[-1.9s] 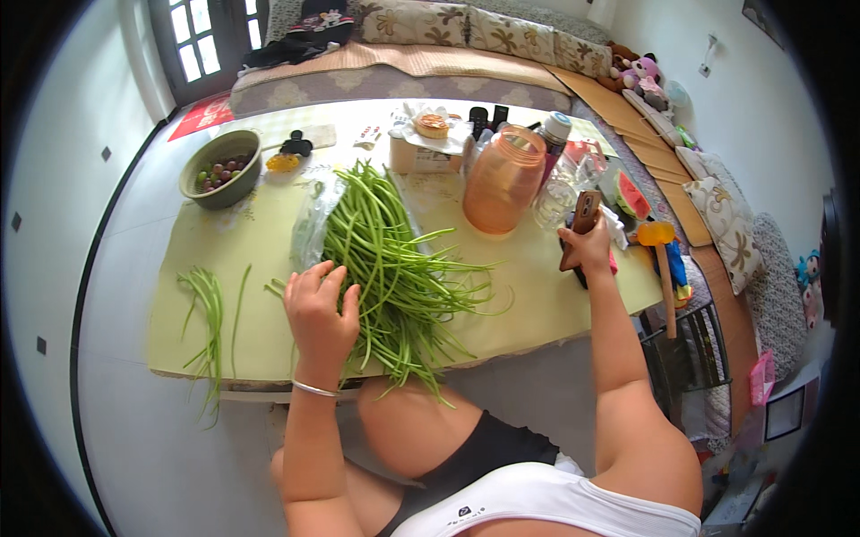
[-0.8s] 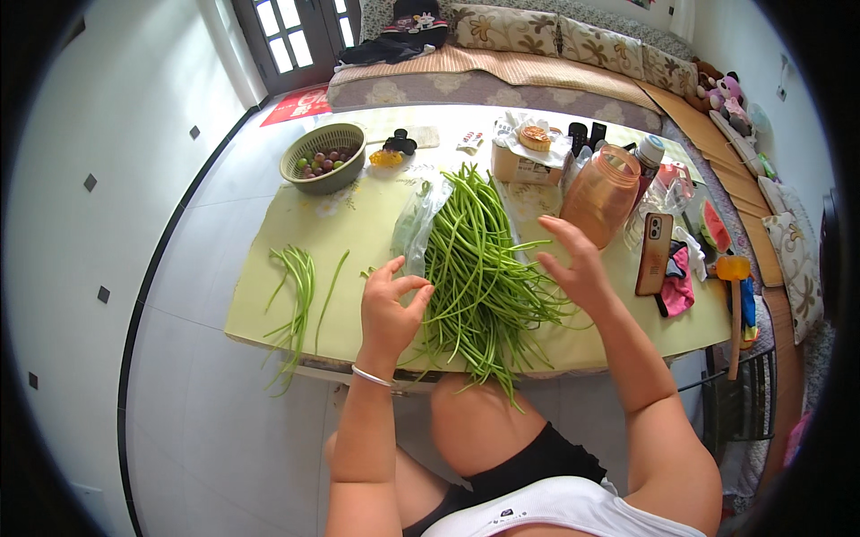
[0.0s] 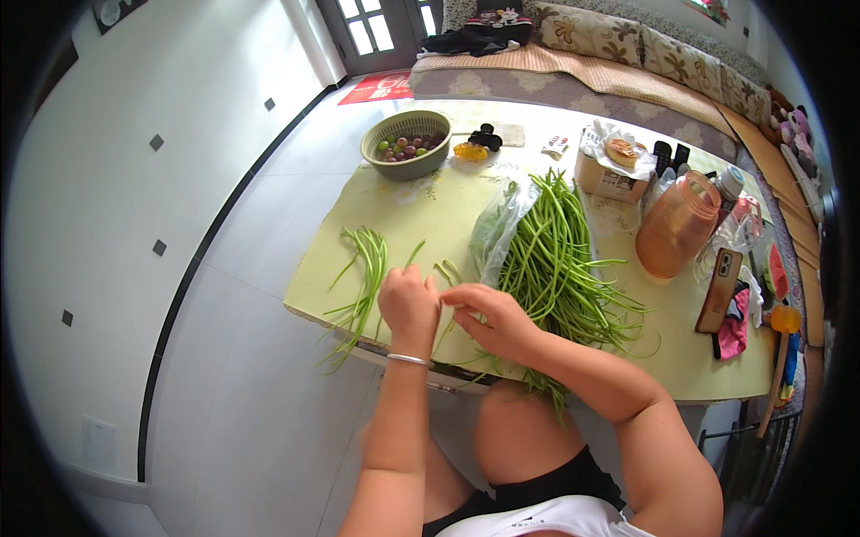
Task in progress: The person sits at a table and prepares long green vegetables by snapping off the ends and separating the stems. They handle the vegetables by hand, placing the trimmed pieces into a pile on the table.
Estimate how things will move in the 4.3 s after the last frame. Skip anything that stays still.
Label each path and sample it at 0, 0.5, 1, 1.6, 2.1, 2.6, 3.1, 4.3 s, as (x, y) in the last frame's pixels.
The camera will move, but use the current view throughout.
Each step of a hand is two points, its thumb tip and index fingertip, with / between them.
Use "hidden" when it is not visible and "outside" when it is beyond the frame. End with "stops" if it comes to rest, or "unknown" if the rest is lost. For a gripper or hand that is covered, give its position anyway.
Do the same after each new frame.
small bunch of garlic scapes: (370, 282) (370, 282) (371, 277) (385, 282) (395, 280) (396, 288) stops
single long garlic scape: (402, 275) (420, 289) (481, 288) (477, 293) (487, 290) (476, 287) (480, 284) hidden
left hand: (427, 280)/(415, 274) (417, 294)/(415, 296) (389, 282)/(380, 279) (386, 293)/(380, 287) (400, 288)/(397, 284) (453, 319)/(454, 312) (467, 306)/(459, 303) (466, 321)/(460, 321)
right hand: (460, 317)/(446, 299) (466, 288)/(454, 281) (479, 278)/(470, 281) (472, 286)/(463, 290) (480, 274)/(475, 281) (487, 265)/(466, 266) (482, 273)/(460, 268) (487, 266)/(466, 262)

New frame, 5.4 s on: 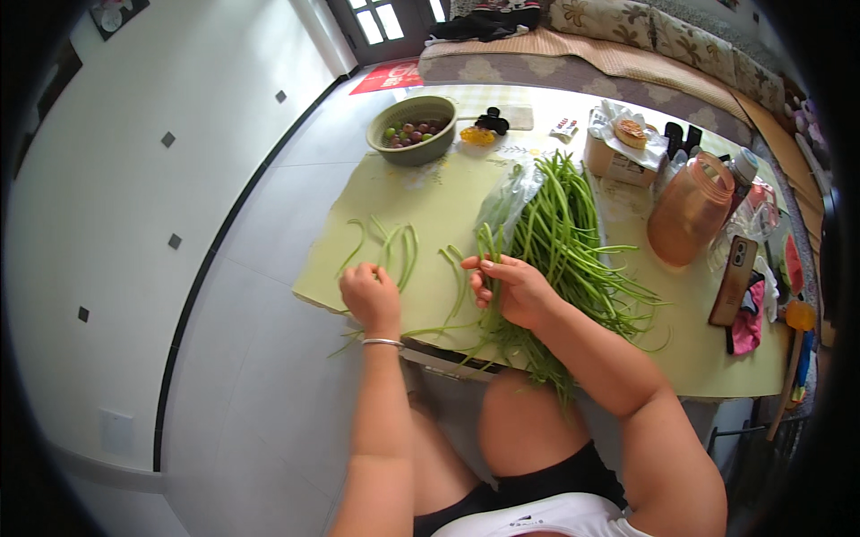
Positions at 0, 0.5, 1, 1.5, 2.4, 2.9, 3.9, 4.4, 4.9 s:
left hand: (378, 270)/(374, 271) (453, 294)/(453, 292) (407, 277)/(400, 275) (410, 276)/(405, 278) (460, 303)/(456, 302) (393, 278)/(388, 277) (433, 274)/(420, 272) (434, 291)/(429, 292) (394, 270)/(369, 261)

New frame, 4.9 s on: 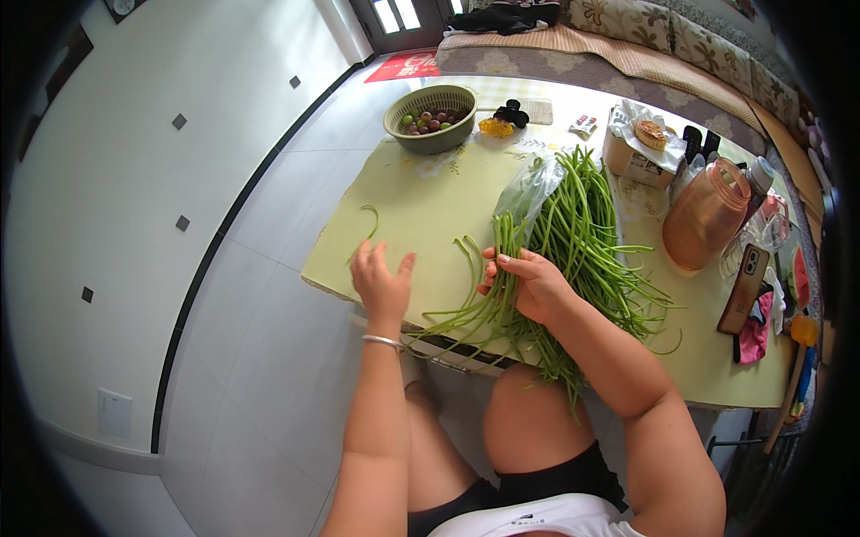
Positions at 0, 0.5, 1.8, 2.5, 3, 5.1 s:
short curved scape piece: (372, 231) (392, 247) hidden (416, 247) (310, 290) hidden
pair of scape trimmings: (474, 262) (474, 262) (474, 262) (384, 278) (297, 315) hidden
left hand: (409, 256)/(384, 246) (395, 271)/(396, 259) (475, 273)/(459, 273) (417, 263)/(416, 263) (310, 290)/(314, 287) (423, 322)/(420, 322)
right hand: (499, 255)/(487, 253) (500, 258)/(487, 256) (510, 252)/(501, 260) (513, 251)/(504, 260) (521, 249)/(510, 257) (512, 253)/(504, 259)

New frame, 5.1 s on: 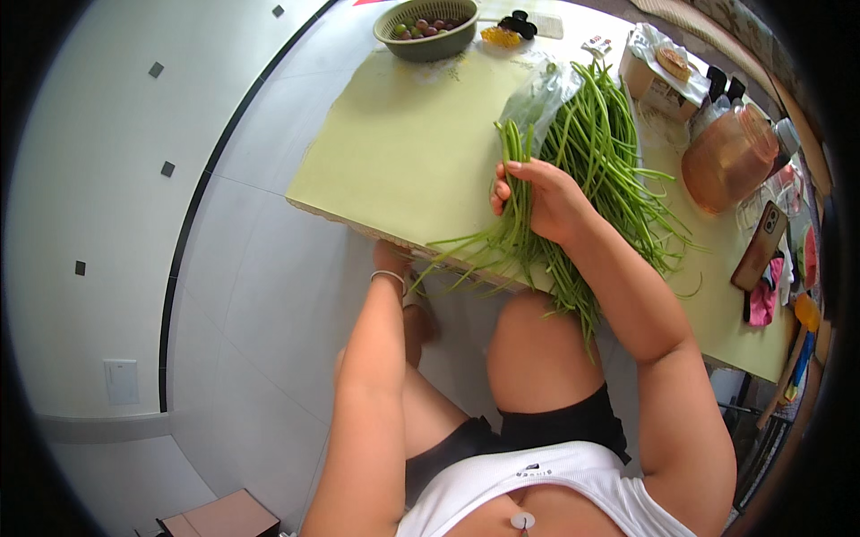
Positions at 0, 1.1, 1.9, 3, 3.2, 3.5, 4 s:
small bunch of garlic scapes: (519, 195) (603, 106) hidden hidden hidden hidden hidden
white table drawer: (437, 264) (441, 266) (446, 267) (456, 276) (454, 294) (448, 304) (448, 304)
left hand: (409, 245)/(406, 245) (420, 279)/(422, 241) (424, 270)/(424, 253) (445, 268)/(445, 269) (442, 270)/(443, 269) (436, 276)/(440, 269) (452, 276)/(449, 264)
right hand: (511, 164)/(501, 171) (584, 70)/(593, 75) (650, 222)/(642, 211) (692, 260)/(686, 252) (693, 261)/(687, 253) (690, 258)/(686, 252) (691, 266)/(686, 259)

